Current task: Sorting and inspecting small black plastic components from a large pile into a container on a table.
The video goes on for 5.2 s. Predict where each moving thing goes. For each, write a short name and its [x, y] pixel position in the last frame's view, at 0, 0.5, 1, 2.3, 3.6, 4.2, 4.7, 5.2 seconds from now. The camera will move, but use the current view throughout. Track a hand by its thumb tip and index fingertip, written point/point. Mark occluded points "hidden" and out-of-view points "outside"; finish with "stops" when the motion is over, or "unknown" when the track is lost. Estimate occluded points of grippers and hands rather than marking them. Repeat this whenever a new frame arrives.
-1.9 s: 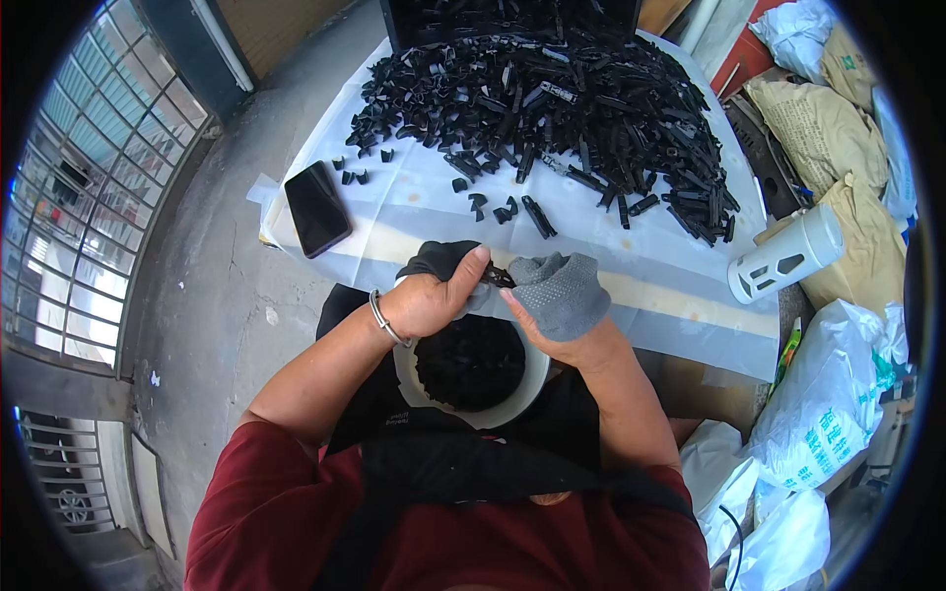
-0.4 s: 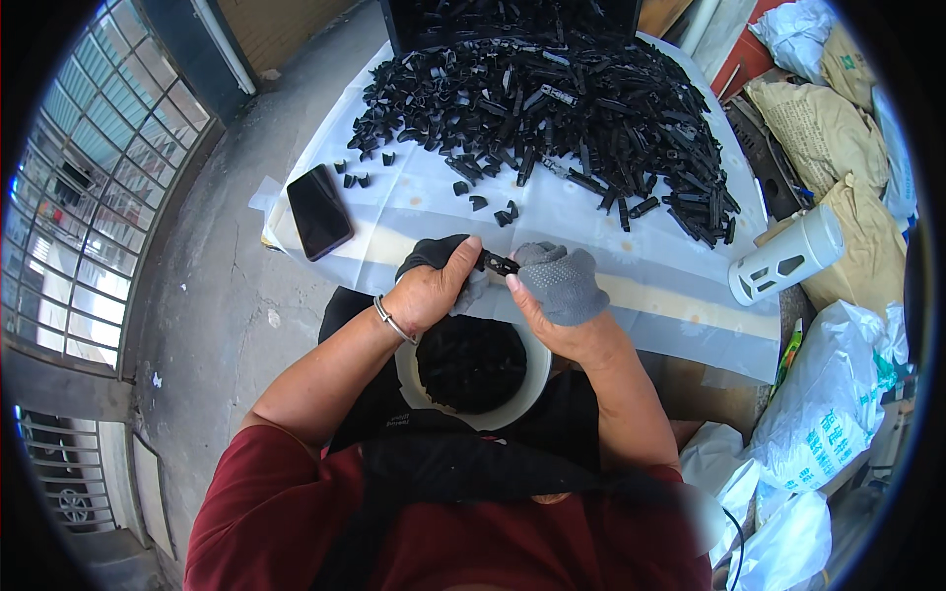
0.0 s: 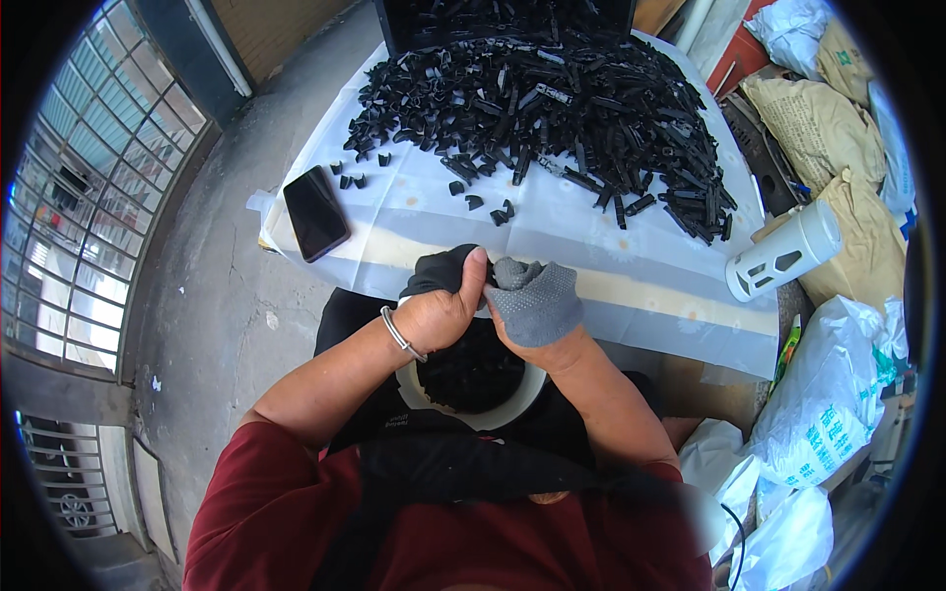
long black plastic part: hidden hidden hidden hidden hidden hidden [389, 177] [380, 212]
left hand: [482, 254]/[477, 274] [462, 212]/[455, 200] [402, 128]/[407, 116] [442, 174]/[441, 168] [430, 132]/[465, 151] [442, 178]/[448, 146] [362, 167]/[392, 194] [353, 196]/[374, 219]
right hand: [489, 292]/[497, 283] [645, 169]/[658, 161] [606, 148]/[629, 129] [520, 190]/[525, 182] [456, 180]/[463, 183] [440, 175]/[455, 168] [374, 195]/[394, 178] [390, 235]/[398, 217]

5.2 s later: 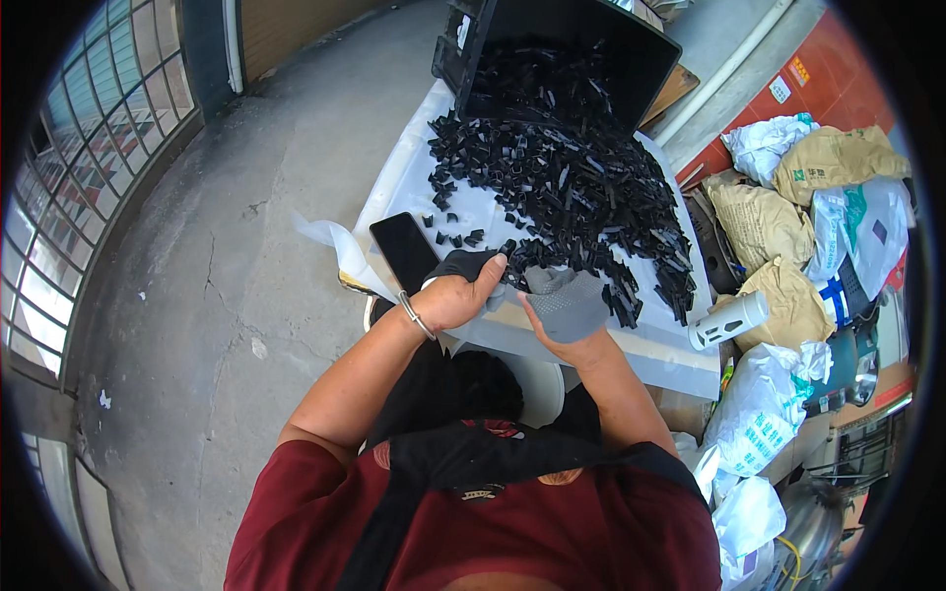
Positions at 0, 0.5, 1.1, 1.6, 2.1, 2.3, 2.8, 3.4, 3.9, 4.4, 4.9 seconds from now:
long black plastic part: hidden hidden hidden hidden [545, 254] [538, 263] [530, 300] hidden hidden hidden hidden
long black plastic part: hidden hidden hidden hidden hidden hidden hidden hidden hidden [592, 310] [554, 308]
left hand: [504, 262]/[497, 279] [521, 322]/[501, 321] [534, 280]/[534, 278] [551, 261]/[547, 262] [513, 218]/[516, 247] [524, 228]/[521, 255] [532, 283]/[517, 300] [505, 219]/[511, 242] [548, 297]/[556, 295] [541, 292]/[545, 268] [551, 300]/[527, 313]
right hand: [522, 297]/[529, 284] [539, 342]/[545, 337] [589, 279]/[597, 279] [550, 276]/[561, 262] [546, 268]/[554, 266] [545, 279]/[554, 278] [529, 317]/[531, 304] [538, 308]/[540, 299] [590, 287]/[595, 280] [593, 317]/[597, 312] [544, 319]/[552, 309]

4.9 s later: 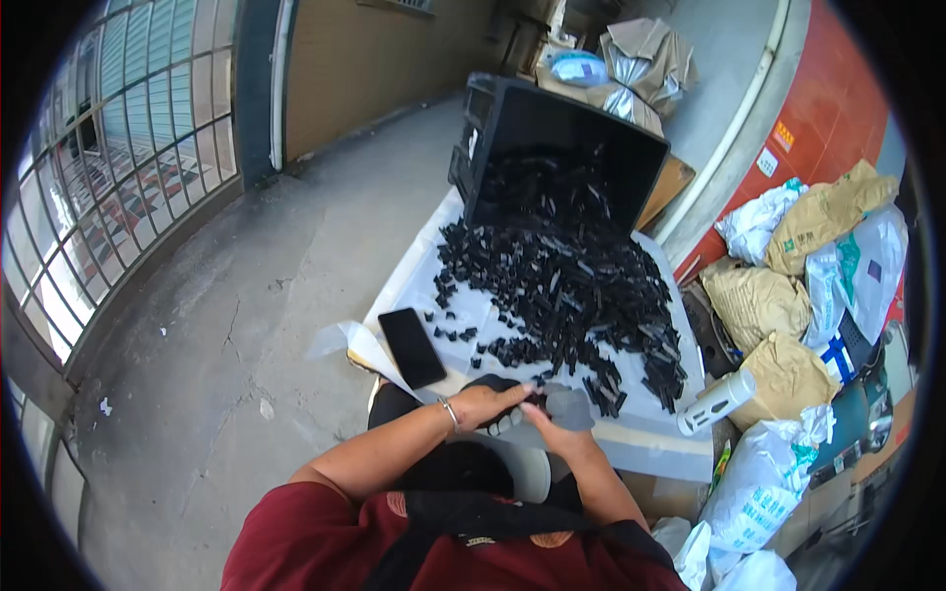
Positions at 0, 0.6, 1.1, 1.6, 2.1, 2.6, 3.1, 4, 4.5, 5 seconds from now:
long black plastic part: [535, 399] [550, 420] hidden hidden hidden hidden hidden hidden hidden hidden
long black plastic part: hidden hidden hidden hidden [564, 392] [538, 435] [545, 425] hidden hidden hidden
long black plastic part: hidden hidden hidden hidden hidden hidden hidden hidden [571, 390] [540, 417]
small curved black plastic clip: hidden hidden hidden hidden [549, 383] [549, 383] [549, 383] [532, 380] [519, 392] hidden
left hand: [532, 391]/[513, 405] [545, 397]/[529, 410] [534, 418]/[516, 428] [515, 371]/[519, 368] [514, 404]/[514, 398] [541, 437]/[538, 427] [537, 405]/[526, 427] [532, 381]/[529, 372] [518, 389]/[515, 380] [539, 405]/[528, 417]
right hand: [524, 407]/[532, 399] [557, 433]/[562, 422] [528, 445]/[533, 431] [578, 380]/[573, 379] [568, 413]/[569, 405] [537, 444]/[537, 428] [554, 435]/[557, 423] [595, 381]/[602, 376] [570, 403]/[576, 389] [543, 427]/[549, 420]

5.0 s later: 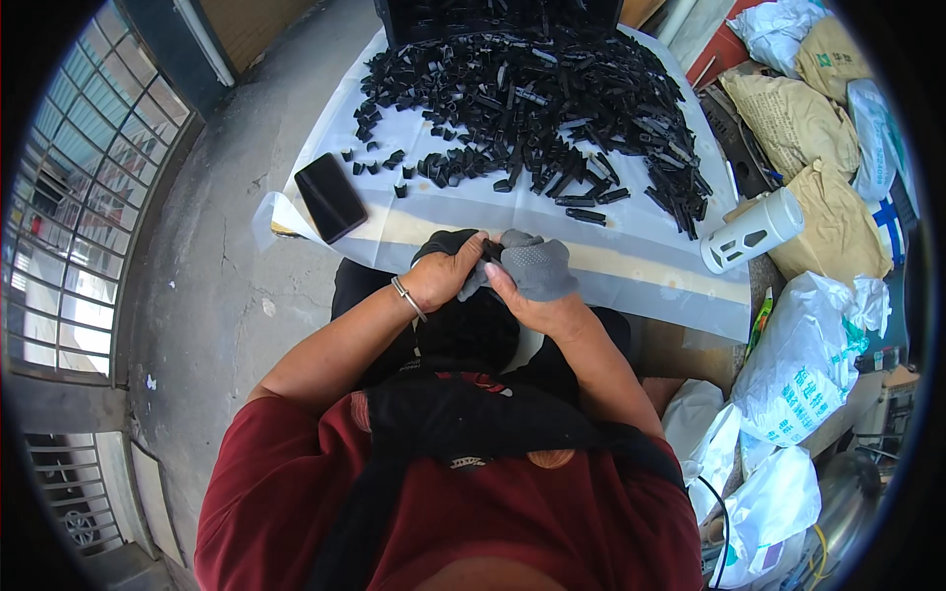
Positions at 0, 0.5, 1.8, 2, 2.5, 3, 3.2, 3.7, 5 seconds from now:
long black plastic part: [585, 216] [585, 216] [551, 220] [522, 234] [473, 304] [480, 263] [480, 265] hidden hidden
long black plastic part: hidden hidden [506, 181] [506, 181] [506, 181] [506, 181] [506, 181] [506, 181] [475, 260]
left hand: [485, 234]/[485, 251] [491, 239]/[485, 256] [479, 199]/[479, 183] [465, 206]/[466, 183] [468, 314]/[497, 283] [458, 238]/[461, 259] [465, 242]/[462, 261] [417, 199]/[404, 199] [458, 230]/[461, 248]
right hand: [493, 264]/[504, 254] [498, 274]/[504, 266] [557, 234]/[563, 227] [531, 244]/[534, 230] [480, 311]/[477, 287] [495, 275]/[504, 260] [492, 279]/[503, 261] [490, 223]/[504, 219] [487, 277]/[494, 259]

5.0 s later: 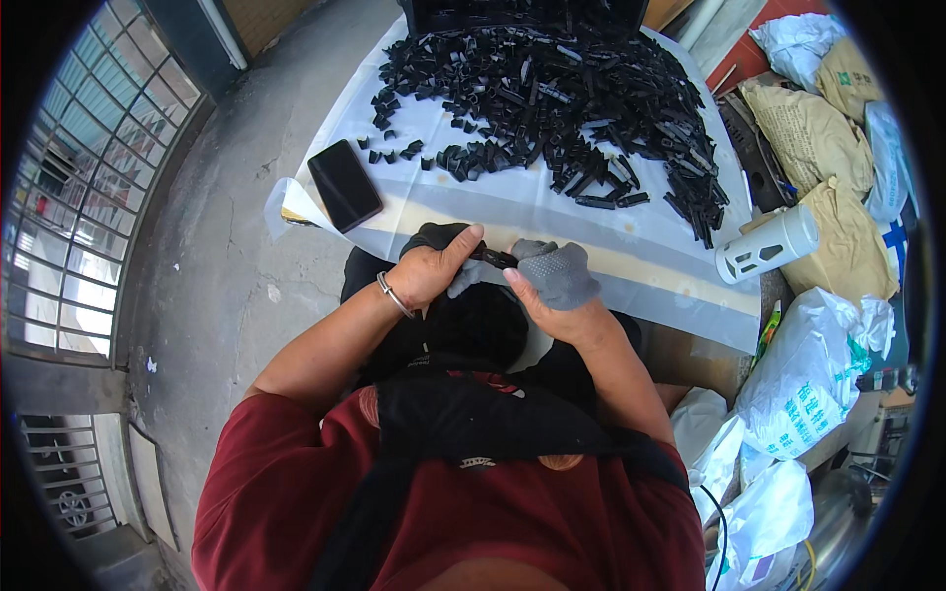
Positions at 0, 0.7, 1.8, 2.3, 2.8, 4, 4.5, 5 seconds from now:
long black plastic part: hidden hidden hidden hidden hidden hidden [508, 280] [494, 266]
left hand: [479, 225]/[479, 244] [491, 237]/[480, 256] [491, 248]/[480, 236] [485, 229]/[482, 245] [488, 251]/[478, 265] [473, 224]/[473, 208] [492, 275]/[492, 239] [494, 249]/[492, 257]
right hand: [506, 275]/[513, 257] [486, 283]/[495, 267] [495, 269]/[504, 255] [514, 270]/[523, 260] [502, 271]/[512, 256] [552, 224]/[561, 216] [512, 288]/[517, 266] [494, 274]/[504, 262]

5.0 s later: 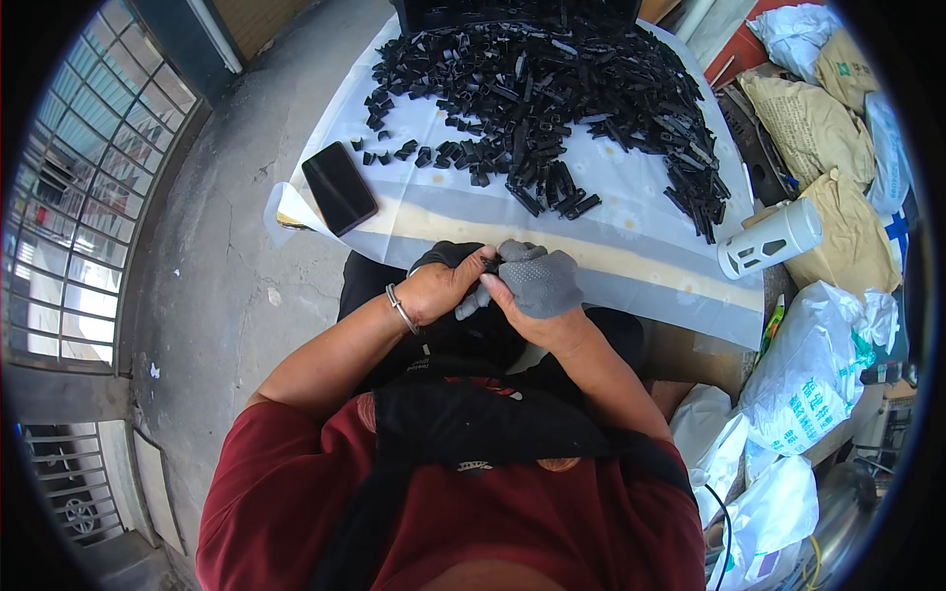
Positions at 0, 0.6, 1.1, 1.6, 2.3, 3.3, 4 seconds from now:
long black plastic part: [523, 198] [523, 198] [513, 205] [503, 212] [493, 196] [494, 249] [493, 259]
left hand: [491, 249]/[490, 257] [493, 246]/[487, 259] [487, 185]/[474, 160] [460, 188]/[453, 164] [479, 198]/[481, 197] [479, 222]/[474, 246] [478, 231]/[475, 260]
right hand: [492, 275]/[502, 262] [498, 281]/[510, 263] [524, 205]/[536, 202] [508, 229]/[514, 213] [489, 215]/[500, 203] [504, 268]/[508, 254] [503, 280]/[512, 263]

